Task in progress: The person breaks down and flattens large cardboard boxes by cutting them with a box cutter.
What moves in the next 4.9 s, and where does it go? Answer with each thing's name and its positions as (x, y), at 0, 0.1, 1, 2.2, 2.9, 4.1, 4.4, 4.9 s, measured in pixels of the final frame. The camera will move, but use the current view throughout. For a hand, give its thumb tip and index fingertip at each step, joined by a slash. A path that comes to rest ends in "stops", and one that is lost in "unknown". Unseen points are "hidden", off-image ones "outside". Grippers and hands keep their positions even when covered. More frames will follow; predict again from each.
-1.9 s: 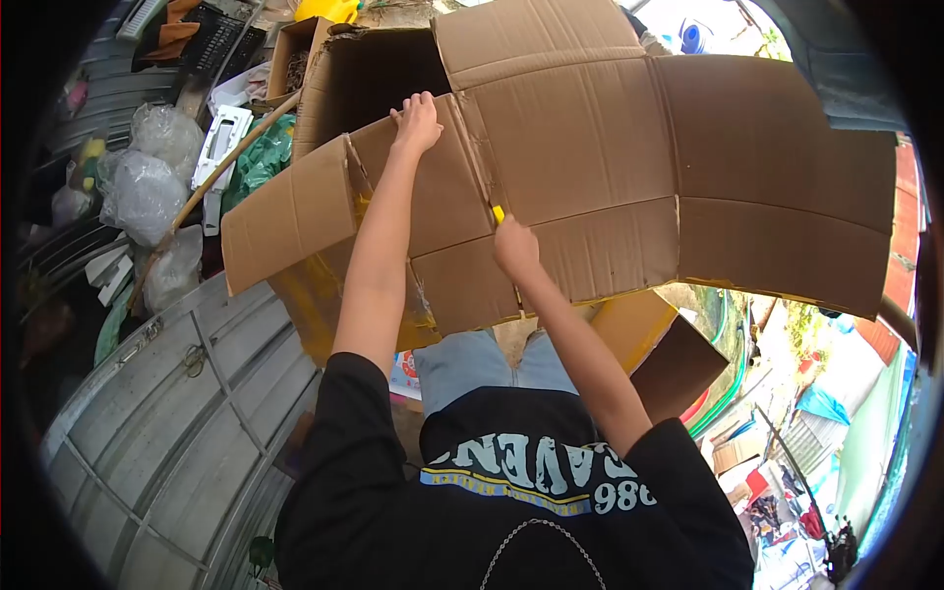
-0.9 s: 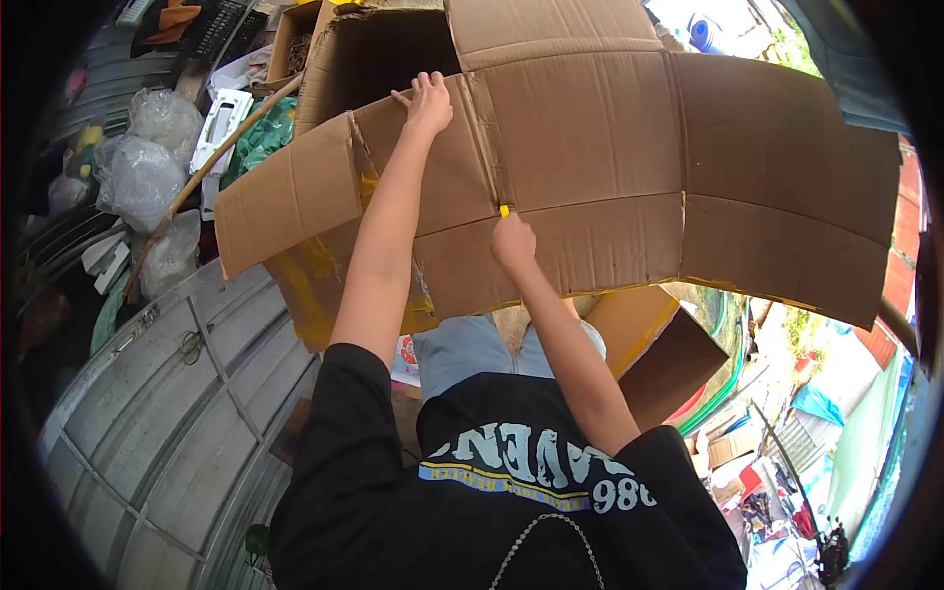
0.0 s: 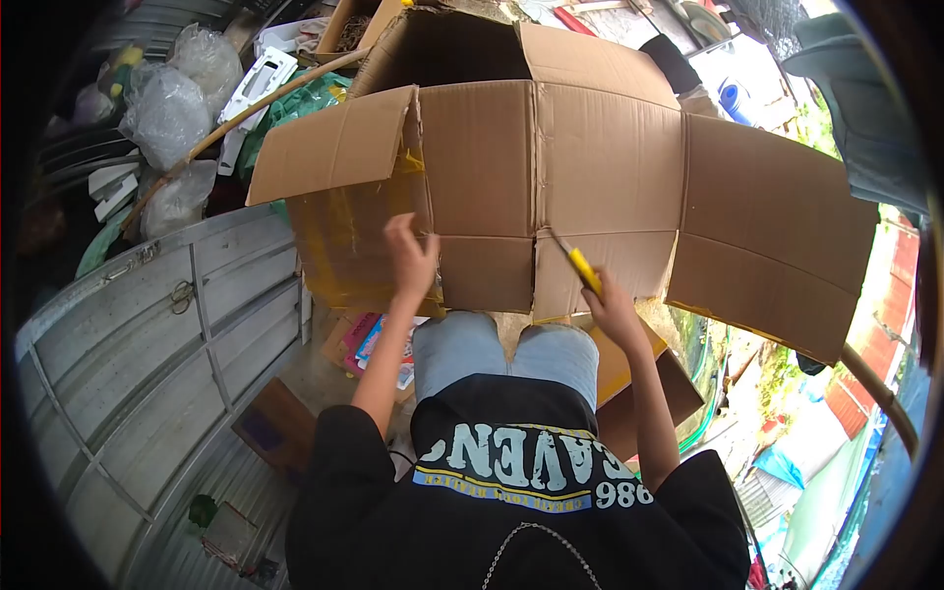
yellow box cutter: (583, 267) (588, 236) (557, 186) (514, 253) (523, 262) outside outside outside
yellow-taped cardboard piece with handwriting and shipping labels: (413, 199) (413, 199) (404, 220) (412, 223) (306, 352) outside outside outside
left hand: (434, 235)/(412, 212) (396, 213)/(369, 197) (495, 119)/(482, 105) (423, 139)/(420, 116) (214, 388)/(201, 384) outside outside outside
right hand: (583, 293)/(591, 289) (577, 249)/(586, 247) (530, 193)/(555, 196) (516, 266)/(522, 267) (521, 273)/(535, 270) outside outside outside

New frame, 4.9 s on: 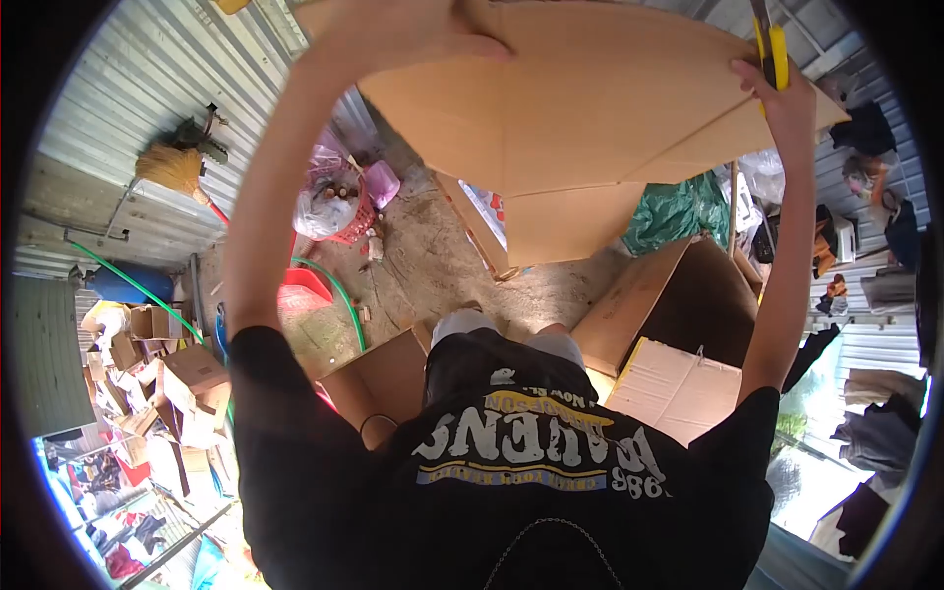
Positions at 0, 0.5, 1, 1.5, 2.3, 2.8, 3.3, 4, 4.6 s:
yellow box cutter: (773, 53) (674, 34) (729, 29) (753, 59) (844, 71) (749, 70) (719, 92) (577, 176) (600, 246)
yellow-taped cardboard piece with handwriting and shipping labels: (568, 111) (576, 91) (604, 110) (624, 203) (678, 224) (627, 192) (596, 197) (520, 178) (529, 171)
left hand: (495, 58)/(447, 11) (491, 24)/(462, 8) (605, 75)/(624, 46) (515, 166)/(521, 145) (537, 163)/(543, 159) (499, 179)/(498, 180) (485, 168)/(485, 171) (396, 238)/(389, 242) (483, 221)/(476, 212)
right hand: (737, 63)/(750, 57) (655, 41)/(671, 39) (708, 32)/(705, 22) (723, 67)/(725, 63) (802, 64)/(804, 55) (727, 77)/(729, 69) (703, 103)/(704, 96) (576, 182)/(574, 170) (590, 254)/(592, 254)

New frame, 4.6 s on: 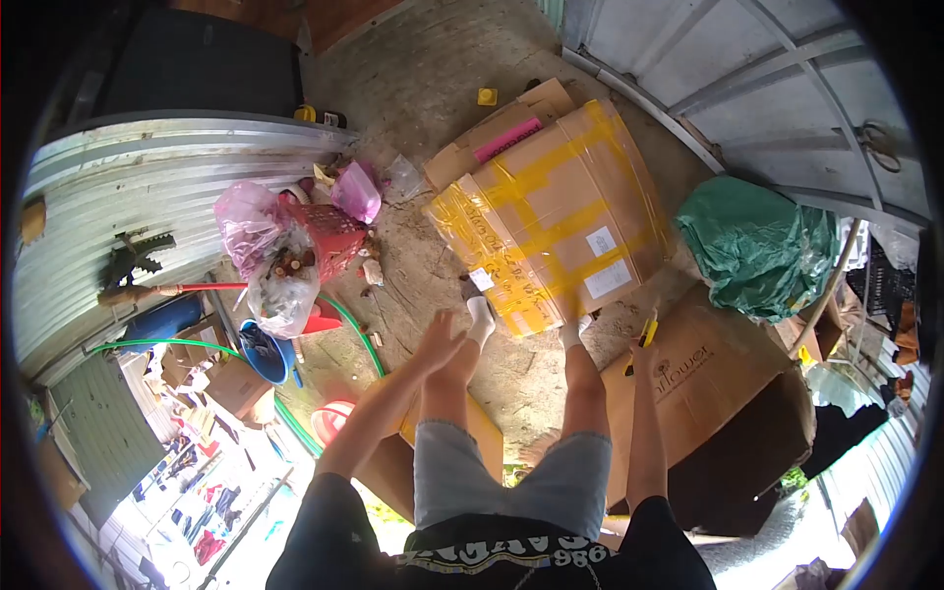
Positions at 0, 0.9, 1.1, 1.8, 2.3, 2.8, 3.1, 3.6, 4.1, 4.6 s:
yellow box cutter: (649, 330) (652, 306) (669, 313) (639, 150) (635, 167) (642, 172) (626, 175) (629, 161) stops
yellow-taped cardboard piece with handwriting and shipping labels: (549, 218) (572, 219) (574, 224) (540, 200) (528, 197) (534, 197) (530, 190) stops
left hand: (464, 334)/(457, 311) (504, 172)/(491, 157) (478, 190)/(467, 179) (458, 244)/(456, 243) (468, 245)/(473, 244) (469, 240)/(481, 242) (465, 239)/(478, 241) (470, 234)/(475, 234) (461, 221)/(463, 229) (465, 218)/(446, 221)
right hand: (631, 342)/(635, 340) (647, 291)/(650, 294) (666, 298)/(669, 298) (630, 162)/(634, 157) (625, 173)/(638, 164) (631, 176)/(639, 174) (620, 179)/(629, 174) (621, 169)/(627, 163) (627, 159)/(636, 149) (629, 163)/(639, 155)

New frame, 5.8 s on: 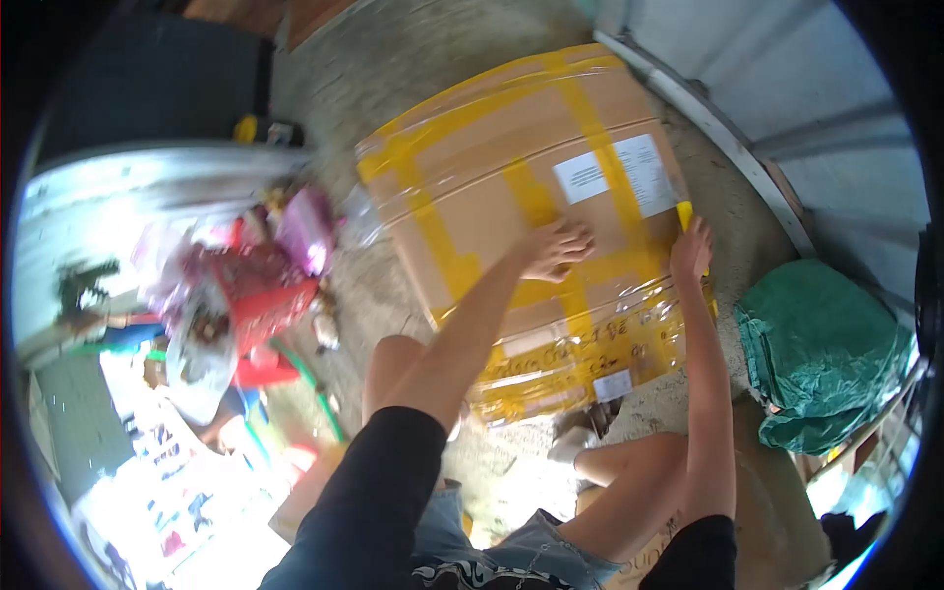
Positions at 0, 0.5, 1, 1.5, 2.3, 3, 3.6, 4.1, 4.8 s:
yellow box cutter: (686, 218) (618, 522) outside outside outside outside hidden outside outside
yellow-taped cardboard piece with handwriting and shipping labels: (534, 229) (559, 224) stops
left hand: (566, 275)/(591, 248) (449, 527)/(445, 517) outside outside/(300, 579) outside outside outside outside outside
right hand: (681, 235)/(691, 220) (598, 529)/(622, 516) outside outside outside outside unknown

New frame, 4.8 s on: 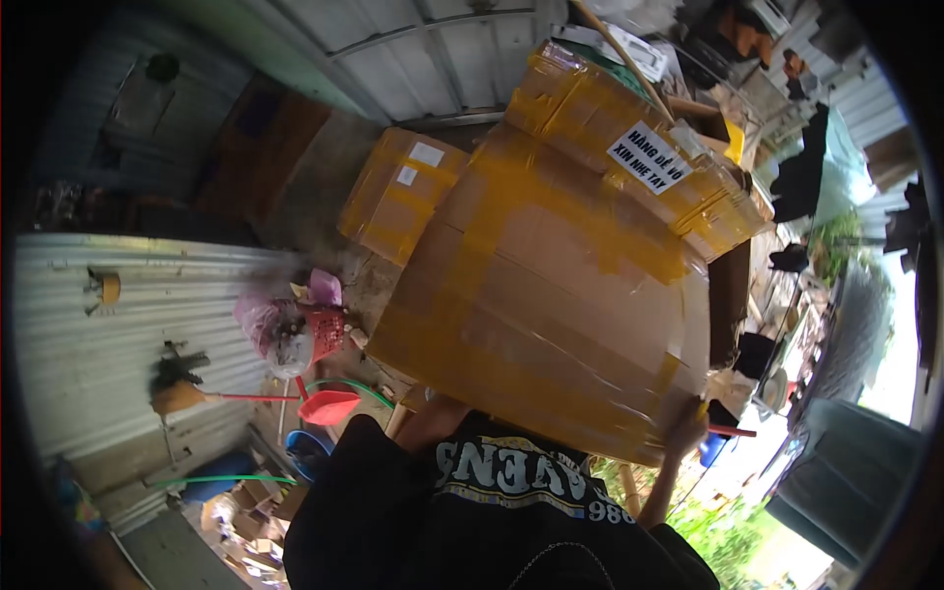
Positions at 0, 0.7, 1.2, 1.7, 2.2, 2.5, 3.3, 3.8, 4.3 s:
yellow box cutter: (702, 409) (567, 251) (494, 118) (462, 121) (493, 166) stops
yellow-taped cardboard piece with bold printed fragile label: (553, 288) (434, 325) (421, 247) (412, 211) (459, 233) (448, 220) (431, 220) (434, 223) (435, 230)
left hand: (431, 378)/(435, 368) (370, 406)/(380, 395) (383, 343)/(396, 337) (409, 302)/(421, 299) (404, 278)/(387, 293) (411, 236)/(401, 215) (348, 194)/(339, 185) (370, 207)/(349, 188) (363, 199)/(356, 194)
right hand: (697, 398)/(693, 408) (545, 258)/(584, 261) (480, 128)/(507, 118) (453, 128)/(467, 121) (486, 171)/(494, 165) stops

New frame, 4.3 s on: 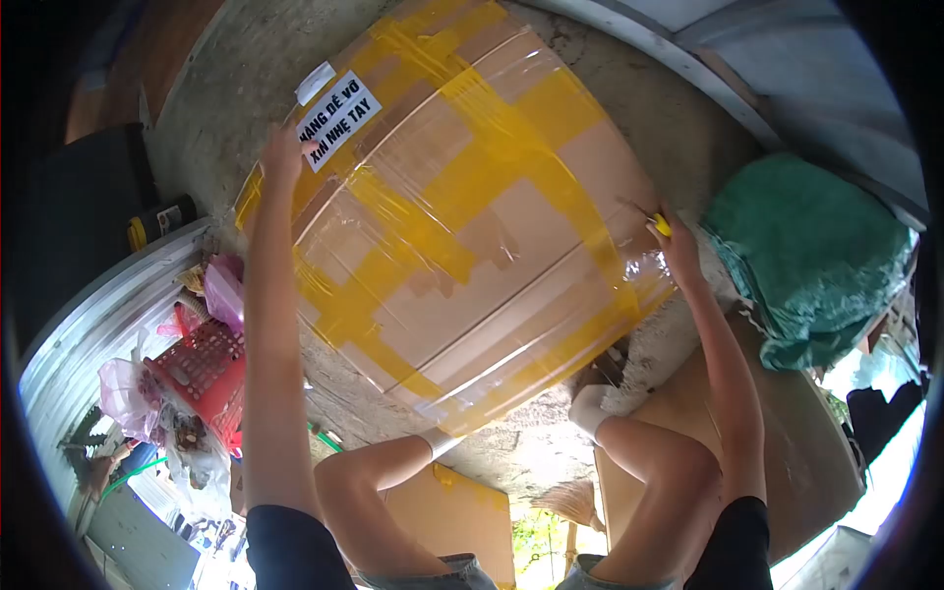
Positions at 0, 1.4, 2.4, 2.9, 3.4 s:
yellow box cutter: (661, 224) outside hidden hidden hidden
yellow-taped cardboard piece with bold printed fragile label: (465, 221) (507, 194) stops
left hand: (310, 144)/(295, 124) (341, 559)/(335, 541) unknown
right hand: (650, 225)/(663, 198) outside unknown

